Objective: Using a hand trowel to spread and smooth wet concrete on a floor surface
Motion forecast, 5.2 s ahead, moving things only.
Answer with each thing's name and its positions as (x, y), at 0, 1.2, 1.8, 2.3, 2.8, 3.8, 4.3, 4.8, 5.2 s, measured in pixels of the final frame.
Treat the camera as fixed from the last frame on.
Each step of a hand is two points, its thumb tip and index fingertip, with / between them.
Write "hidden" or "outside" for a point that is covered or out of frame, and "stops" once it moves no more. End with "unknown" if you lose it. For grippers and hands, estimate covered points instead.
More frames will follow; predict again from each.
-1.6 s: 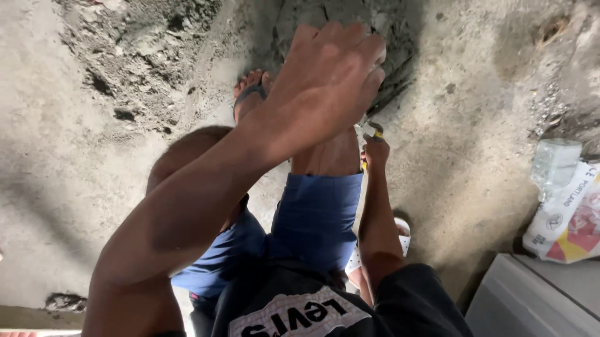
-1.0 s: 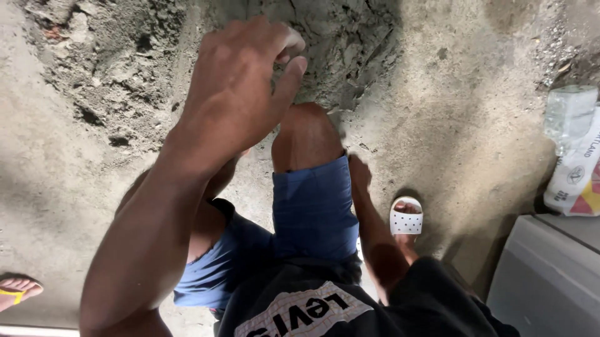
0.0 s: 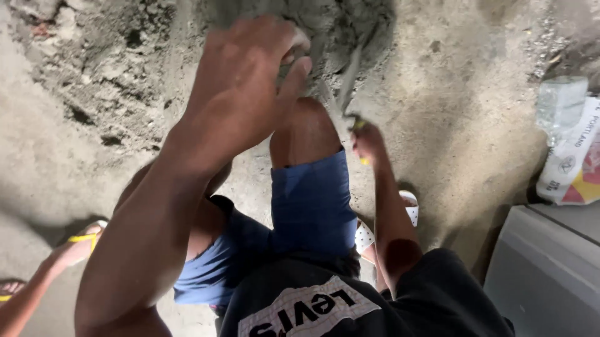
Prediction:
hand trowel with black and yellow handle: (349, 108) (358, 92) (348, 104) (350, 97) (353, 90) (393, 84) (410, 23) (391, 63) (382, 76)
left hand: (308, 64)/(304, 55) (303, 74)/(296, 56) (315, 84)/(307, 72) (313, 84)/(304, 67) (291, 85)/(284, 67) (302, 83)/(292, 61) (249, 101)/(246, 106) (291, 93)/(286, 80) (315, 109)/(310, 99)
right hand: (358, 131)/(350, 130) (358, 107)/(355, 113) (343, 113)/(345, 123) (346, 139)/(347, 142) (349, 107)/(355, 110) (399, 103)/(404, 101) (425, 43)/(424, 46) (383, 88)/(392, 73) (372, 99)/(378, 96)

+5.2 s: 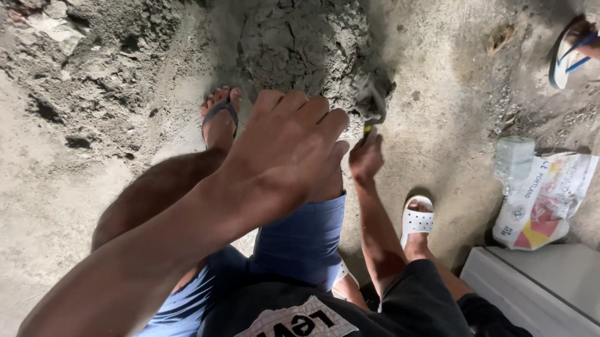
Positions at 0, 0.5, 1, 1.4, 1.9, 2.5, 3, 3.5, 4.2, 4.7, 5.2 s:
hand trowel with black and yellow handle: (375, 114) (372, 123) (419, 121) (389, 102) (364, 127) (346, 178) (364, 128) (383, 149) (357, 114) (400, 137) (416, 103)
left hand: (340, 142)/(333, 132) (353, 142)/(346, 131) (346, 142)/(333, 128) (342, 149)/(333, 130) (359, 137)/(351, 123) (346, 124)/(341, 104) (343, 128)/(333, 110) (350, 134)/(343, 114) (348, 137)/(339, 124) (336, 137)/(327, 120) (326, 137)/(320, 114)
right hand: (364, 134)/(369, 132) (359, 150)/(366, 141) (410, 141)/(411, 145) (389, 121)/(390, 123) (354, 151)/(363, 140) (357, 156)/(359, 150) (356, 146)/(356, 150) (356, 169)/(356, 169) (346, 140)/(356, 133) (383, 154)/(382, 159) (403, 125)/(403, 127)

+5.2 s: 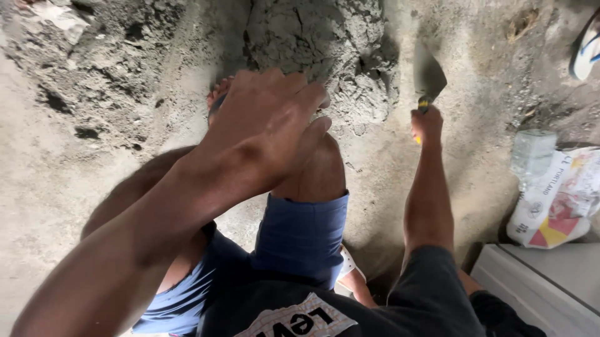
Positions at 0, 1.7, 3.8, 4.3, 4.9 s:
hand trowel with black and yellow handle: (428, 89) (381, 76) (332, 98) (331, 117) (343, 80)
left hand: (326, 120)/(321, 94) outside unknown
right hand: (413, 113)/(414, 115) (379, 97)/(371, 102) (332, 118)/(325, 121) (331, 129)/(332, 129) (347, 80)/(339, 91)

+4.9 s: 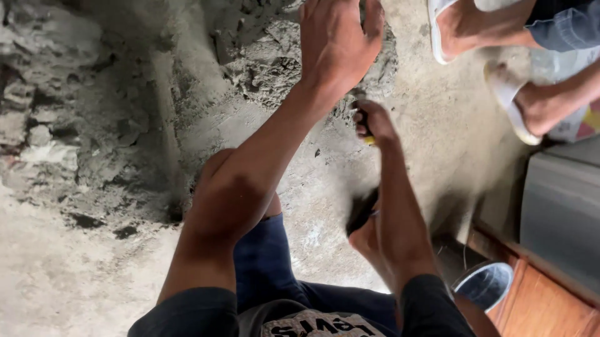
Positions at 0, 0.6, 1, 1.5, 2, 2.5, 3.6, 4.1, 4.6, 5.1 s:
hand trowel with black and yellow handle: (356, 98) (367, 106) (353, 125) (351, 136) (349, 201) (344, 171) (378, 181) (368, 147) (401, 120) (405, 149)
left hand: (370, 8)/outside (334, 108)/(336, 102) (364, 158)/(364, 150) (410, 192)/(407, 183) (408, 207)/(408, 207) (412, 220)/(409, 212) (414, 226)/(411, 226) (445, 233)/(438, 235) (428, 216)/(421, 212) (435, 209)/(427, 203)
right hand: (361, 98)/(357, 110) (360, 112)/(362, 140) (354, 135)/(344, 123) (346, 136)/(348, 151) (350, 208)/(358, 219) (336, 179)/(346, 186) (369, 184)/(374, 189) (368, 150)/(376, 159) (400, 126)/(401, 134) (421, 156)/(431, 157)

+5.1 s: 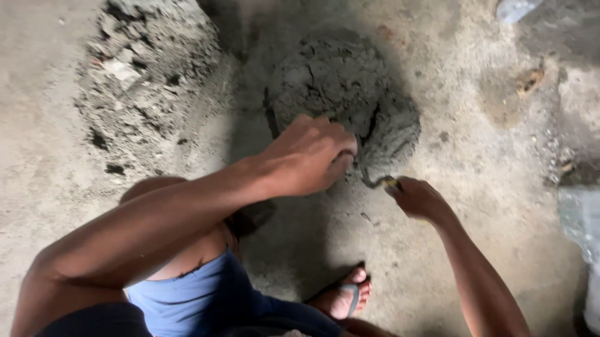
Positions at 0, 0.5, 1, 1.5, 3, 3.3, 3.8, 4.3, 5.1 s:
hand trowel with black and yellow handle: (373, 178) (386, 149) (405, 168) (454, 136) (461, 143) (420, 141) (388, 162) (381, 171) (434, 155)
left hand: (348, 156)/(345, 157) (341, 154)/(337, 154) (340, 154)/(336, 153) (330, 154)/(327, 151) (321, 153)/(318, 152) (316, 162)/(313, 156) (329, 160)/(320, 160) (327, 164)/(320, 165) (323, 170)/(319, 172)
right hand: (386, 189)/(399, 201) (380, 184)/(388, 177) (396, 184)/(404, 184) (462, 161)/(468, 163) (463, 173)/(470, 174) (417, 171)/(420, 167) (389, 180)/(390, 181) (383, 187)/(379, 180) (445, 192)/(449, 183)

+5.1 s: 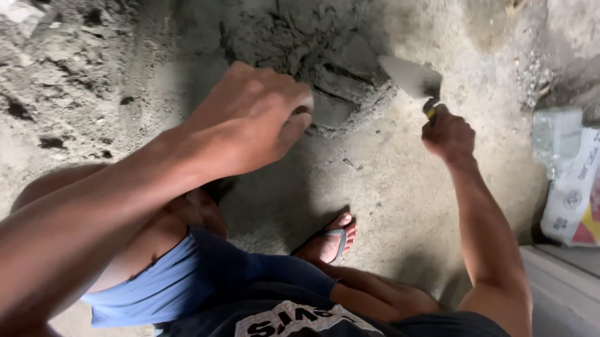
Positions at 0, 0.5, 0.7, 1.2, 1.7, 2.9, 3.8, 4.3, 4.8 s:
hand trowel with black and yellow handle: (422, 86) (390, 99) (379, 109) (364, 124) (380, 96) (380, 105) (384, 108) (372, 126) (366, 130)
left hand: (305, 117)/(301, 119) (304, 124)/(296, 121) (313, 120)/(302, 116) (308, 126)/(301, 120) (310, 125)/(302, 117) (334, 165)/(330, 159) (321, 177)/(312, 167) (320, 182)/(308, 170) (316, 176)/(302, 168)
right hand: (433, 126)/(436, 116) (393, 128)/(395, 130) (381, 128)/(377, 132) (368, 145)/(368, 139) (403, 124)/(403, 121) (391, 140)/(391, 126) (394, 139)/(399, 139) (376, 155)/(381, 156) (375, 159)/(382, 157)

